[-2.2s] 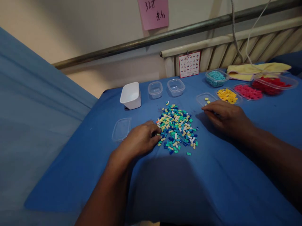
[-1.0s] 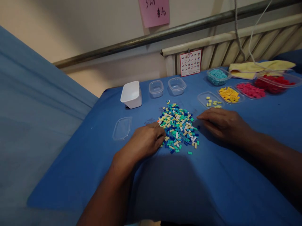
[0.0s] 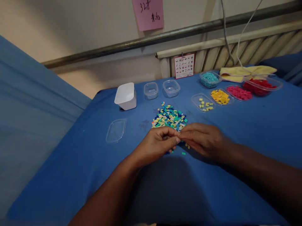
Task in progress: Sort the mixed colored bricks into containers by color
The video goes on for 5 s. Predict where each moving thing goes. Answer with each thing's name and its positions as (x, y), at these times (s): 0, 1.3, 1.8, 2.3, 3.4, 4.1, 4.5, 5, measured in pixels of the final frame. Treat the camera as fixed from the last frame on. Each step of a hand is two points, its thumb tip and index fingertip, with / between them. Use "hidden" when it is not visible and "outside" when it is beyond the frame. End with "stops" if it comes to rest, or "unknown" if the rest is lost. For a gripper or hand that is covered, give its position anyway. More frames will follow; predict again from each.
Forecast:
left hand: (183, 140)/(180, 140) (155, 151)/(156, 151) (163, 137)/(166, 139) (170, 140)/(174, 140) (182, 131)/(179, 132) (178, 141)/(179, 138) (171, 127)/(172, 125) (172, 125)/(171, 121)
right hand: (185, 141)/(177, 141) (207, 104)/(202, 103) (186, 137)/(180, 137) (187, 138)/(180, 139) (180, 136)/(181, 137) (204, 102)/(203, 101) (193, 118)/(188, 117) (182, 133)/(179, 135)

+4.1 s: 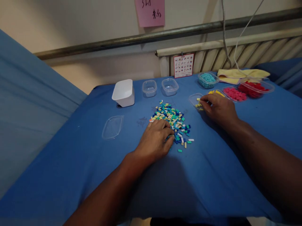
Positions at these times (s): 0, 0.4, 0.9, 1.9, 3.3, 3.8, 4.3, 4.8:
pale yellow brick: hidden (168, 124) (166, 121) (174, 127) hidden hidden hidden hidden
left hand: (175, 138)/(176, 136) (169, 125)/(170, 123) (169, 123)/(168, 119) (178, 129)/(174, 126) (173, 145)/(171, 147) (164, 130)/(166, 130) (167, 131)/(170, 132) (166, 128)/(172, 131)
right hand: (202, 101)/(200, 101) (190, 116)/(186, 116) (179, 132)/(176, 133) (178, 128)/(175, 128) (183, 123)/(179, 124) (181, 127)/(178, 129) (184, 133)/(175, 131) (188, 126)/(184, 126)

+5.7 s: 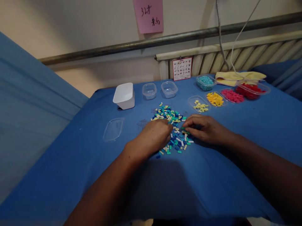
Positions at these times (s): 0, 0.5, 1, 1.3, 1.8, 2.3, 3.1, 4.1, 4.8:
pale yellow brick: hidden (178, 124) (181, 124) (195, 107) hidden hidden hidden hidden hidden
left hand: (167, 132)/(168, 135) (180, 125)/(180, 123) (181, 126)/(182, 125) (161, 113)/(163, 110) (153, 126)/(161, 123) (153, 125)/(158, 126) (159, 134)/(164, 137) (150, 143)/(156, 143) (158, 130)/(162, 132)
right hand: (187, 130)/(183, 130) (179, 130)/(180, 125) (179, 127)/(180, 125) (196, 109)/(197, 107) (203, 103)/(200, 101) (170, 137)/(162, 128) (176, 161)/(164, 144) (191, 127)/(189, 131) (190, 125)/(190, 131)

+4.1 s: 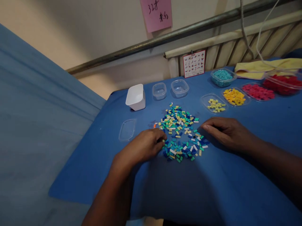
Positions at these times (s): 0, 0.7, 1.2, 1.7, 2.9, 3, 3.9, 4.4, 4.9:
pale yellow brick: hidden hidden hidden hidden (186, 134) (187, 135) (205, 114) hidden hidden
left hand: (161, 144)/(167, 144) (168, 131)/(172, 132) (171, 134)/(174, 136) (176, 134)/(178, 137) (187, 138)/(189, 137) (188, 138)/(190, 138) (173, 123)/(176, 119) (179, 130)/(178, 133) (176, 134)/(175, 135)
right hand: (204, 129)/(202, 133) (203, 127)/(203, 133) (203, 127)/(202, 133) (201, 128)/(201, 133) (190, 137)/(187, 134) (190, 137)/(187, 135) (206, 116)/(206, 115) (210, 105)/(205, 104) (191, 124)/(184, 125)

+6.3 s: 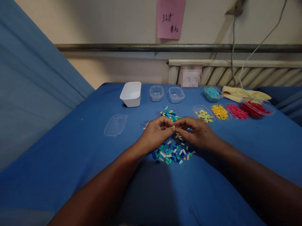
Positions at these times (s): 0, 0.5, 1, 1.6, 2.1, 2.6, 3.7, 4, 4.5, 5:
pale yellow brick: (174, 127) (178, 126) (197, 111) hidden hidden hidden hidden hidden hidden hidden
left hand: (177, 128)/(173, 127) (178, 129)/(178, 131) (170, 125)/(173, 125) (144, 109)/(145, 108) (145, 111)/(146, 109) (145, 111)/(148, 110) (147, 112)/(149, 110) stops
right hand: (177, 130)/(174, 127) (179, 128)/(176, 127) (199, 112)/(196, 111) (185, 128)/(185, 128) (184, 128)/(179, 127) (189, 128)/(183, 128) (188, 131)/(179, 133) (188, 131)/(179, 133) (182, 133)/(177, 137) (182, 133)/(179, 136)

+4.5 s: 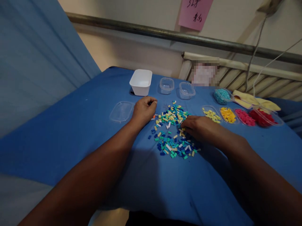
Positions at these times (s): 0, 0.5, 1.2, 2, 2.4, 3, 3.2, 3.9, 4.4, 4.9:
pale yellow brick: hidden (182, 130) (180, 131) (209, 108) hidden hidden hidden hidden hidden hidden
right hand: (187, 129)/(182, 132) (187, 129)/(184, 131) (185, 132)/(181, 134) (209, 110)/(207, 108) (212, 109)/(209, 107) (197, 121)/(191, 119) (195, 121)/(191, 119) (211, 110)/(206, 108) (196, 124)/(190, 124) (191, 121)/(182, 121)

